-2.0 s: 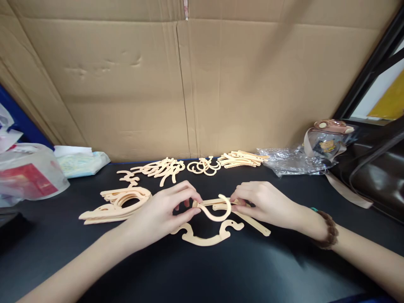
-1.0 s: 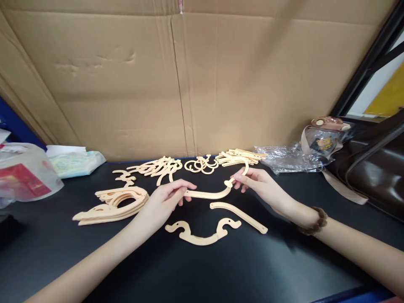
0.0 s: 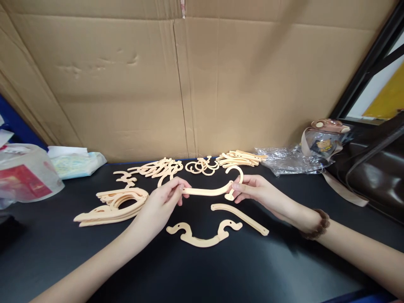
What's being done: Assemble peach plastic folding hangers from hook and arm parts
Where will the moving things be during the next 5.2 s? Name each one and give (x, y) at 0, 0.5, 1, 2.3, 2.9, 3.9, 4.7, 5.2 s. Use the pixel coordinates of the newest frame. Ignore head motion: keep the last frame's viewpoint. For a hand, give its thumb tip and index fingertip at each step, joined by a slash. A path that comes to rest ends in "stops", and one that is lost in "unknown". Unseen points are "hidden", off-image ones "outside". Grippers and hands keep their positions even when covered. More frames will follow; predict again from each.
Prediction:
peach plastic hanger hook: (241, 178) (230, 205) (238, 182) (227, 209) (235, 202) (204, 176) (209, 177) (221, 190)
long peach hanger arm: (208, 192) (213, 218) (200, 211) (177, 230) (179, 224) (171, 209) (172, 212) (189, 221)
long peach hanger arm: (242, 216) (242, 216) (242, 216) (242, 216) (242, 216) (228, 194) (227, 200) (234, 208)
left hand: (186, 186)/(189, 191) (218, 225)/(211, 229) (207, 213)/(200, 224) (218, 238)/(208, 243) (211, 225)/(209, 233) (195, 197)/(198, 205) (201, 200)/(210, 191) (212, 219)/(229, 213)
right hand: (232, 185)/(233, 192) (223, 221)/(224, 225) (228, 195)/(225, 194) (220, 230)/(223, 226) (222, 219)/(223, 218) (233, 193)/(229, 201) (229, 204)/(221, 205) (231, 218)/(221, 213)

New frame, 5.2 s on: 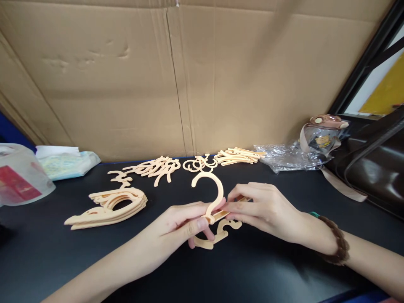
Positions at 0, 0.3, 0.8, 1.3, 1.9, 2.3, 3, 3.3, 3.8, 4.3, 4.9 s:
peach plastic hanger hook: (220, 189) (228, 197) (223, 205) (216, 190) (237, 147) (235, 149) (260, 172) (244, 172) (245, 176) (242, 177) (240, 178)
long peach hanger arm: (186, 222) (187, 226) (176, 227) (178, 224) (204, 185) (206, 190) (214, 208) (214, 199) (215, 200) (217, 203) (218, 203)
long peach hanger arm: (234, 207) (239, 208) (232, 214) (231, 215) (238, 183) (240, 184) (270, 200) (261, 187) (260, 186) (262, 182) (255, 191)
left hand: (210, 219)/(228, 213) (218, 229)/(230, 231) (214, 226)/(217, 234) (210, 218)/(217, 217) (190, 191)/(193, 185) (192, 197)/(192, 199) (203, 213)/(210, 207) (203, 210)/(207, 195) (215, 251)/(224, 236) (208, 234)/(217, 224) (199, 216)/(203, 208)
right hand: (230, 217)/(220, 213) (231, 219)/(229, 222) (228, 221)/(223, 219) (223, 217)/(219, 219) (235, 181)/(236, 179) (238, 178)/(240, 164) (222, 210)/(208, 201) (223, 203)/(213, 197) (224, 202)/(212, 198) (227, 193)/(221, 190) (244, 191)/(245, 189)

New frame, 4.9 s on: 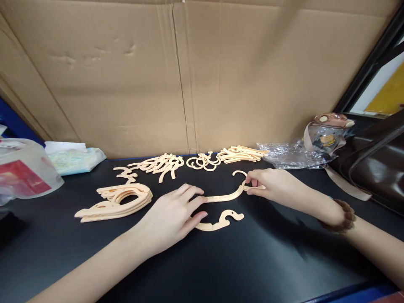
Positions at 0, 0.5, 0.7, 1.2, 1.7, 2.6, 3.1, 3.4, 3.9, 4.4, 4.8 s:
long peach hanger arm: (259, 188) (255, 200) (252, 192) (253, 197) (250, 190) (260, 194) (267, 196) stops
notched peach hanger end piece: (222, 222) (222, 222) (222, 222) (222, 222) (222, 222) (225, 217) (210, 201) (208, 197) (209, 220) (206, 229) (196, 205)
left hand: (203, 211)/(207, 204) (206, 213)/(209, 211) (205, 213)/(209, 210) (205, 209)/(211, 204) (204, 203)/(212, 204) (204, 216)/(204, 214) (199, 198)/(203, 196) (196, 194)/(199, 193) (214, 223)/(210, 221) (206, 228)/(207, 231) (200, 204)/(199, 213)
right hand: (248, 188)/(248, 186) (239, 189)/(241, 189) (239, 188)/(240, 188) (239, 186)/(240, 186) (240, 186)/(241, 185) (235, 207)/(229, 207) (230, 207)/(225, 209) (231, 201)/(229, 202) (224, 218)/(222, 219) (224, 221)/(224, 223) (229, 198)/(224, 197)

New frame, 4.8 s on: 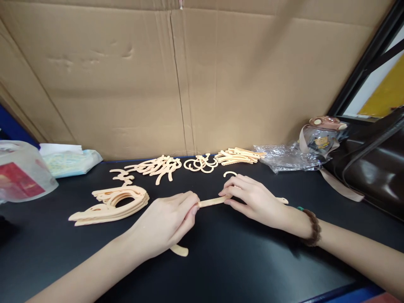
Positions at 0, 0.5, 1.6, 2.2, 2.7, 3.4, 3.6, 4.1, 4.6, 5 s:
peach plastic hanger hook: (234, 173) (235, 174) (240, 169) (237, 178) (236, 178) (231, 178) (233, 175) (232, 177) (232, 177) (224, 177)
long peach hanger arm: (278, 200) (278, 200) (274, 198) (253, 180) (253, 181) (247, 184) (255, 182) (270, 194) (271, 194) (235, 194)
notched peach hanger end piece: (193, 207) (187, 206) (189, 205) (188, 210) (184, 214) (177, 204) (175, 201) (171, 195) (197, 195) (193, 195)
left hand: (196, 206)/(195, 215) (199, 205)/(186, 212) (202, 207)/(188, 214) (201, 208)/(187, 217) (201, 213)/(192, 211) (188, 201)/(187, 200) (186, 205)/(185, 204) (186, 203)/(177, 207) (198, 214)/(195, 206) (187, 208)/(203, 206)
right hand: (226, 200)/(220, 199) (224, 201)/(220, 202) (224, 202)/(221, 204) (225, 202)/(219, 204) (224, 204)/(220, 207) (230, 193)/(229, 189) (232, 191)/(231, 192) (231, 192)/(231, 193) (229, 194)/(230, 193) (229, 195)/(225, 189)

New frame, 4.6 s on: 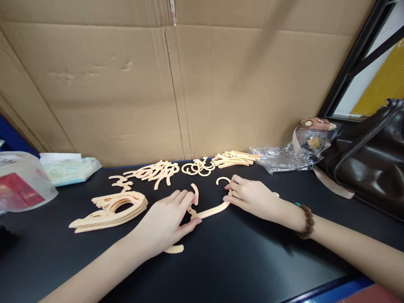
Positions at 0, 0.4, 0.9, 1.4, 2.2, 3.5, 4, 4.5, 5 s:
peach plastic hanger hook: (226, 179) (218, 180) (208, 198) (210, 198) (207, 197) (175, 192) hidden hidden hidden
long peach hanger arm: (213, 211) (206, 205) (193, 213) (196, 212) (194, 210) (170, 194) (152, 217) (148, 219) (147, 217)
long peach hanger arm: (265, 194) (231, 196) (224, 217) (218, 217) (225, 210) (210, 215) (195, 243) (196, 234) (197, 234)
notched peach hanger end piece: (194, 199) (190, 199) (185, 198) (197, 191) (193, 190) hidden (164, 206) (160, 207) (159, 207)
notched peach hanger end piece: (172, 249) (172, 249) (172, 249) (172, 249) (172, 249) (251, 227) (245, 202) (223, 206) (224, 204)
left hand: (196, 217)/(193, 209) (185, 212)/(201, 209) (176, 199)/(188, 201) (187, 207)/(202, 205) (186, 209)/(199, 210) (195, 213)/(197, 214) (206, 245)/(192, 243) (202, 235)/(189, 241) (204, 237)/(189, 238)
right hand: (225, 196)/(227, 195) (226, 197)/(222, 191) (222, 223)/(213, 215) (221, 220)/(211, 217) outside/(186, 274) (235, 207)/(232, 217) (238, 196)/(240, 192) (246, 205)/(245, 218) (223, 209)/(219, 205)

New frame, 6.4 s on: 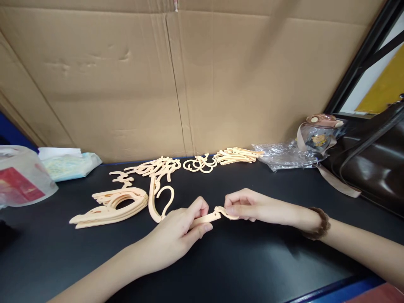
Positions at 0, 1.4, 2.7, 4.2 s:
peach plastic hanger hook: (172, 194) (174, 192) (200, 204) (237, 197)
long peach hanger arm: (152, 205) (151, 209) (173, 219) (220, 220)
long peach hanger arm: (202, 221) (206, 237) (236, 211) (244, 203)
notched peach hanger end piece: (157, 185) (154, 191) (177, 213) (208, 205)
notched peach hanger end piece: (231, 215) (238, 238) (248, 183) (234, 189)
left hand: (211, 223)/(201, 225) (218, 240)/(207, 241) (208, 236)/(232, 228) (200, 213)/(207, 197)
right hand: (223, 213)/(233, 222) (230, 239)/(249, 242) (251, 185)/(247, 185) (239, 187)/(237, 190)

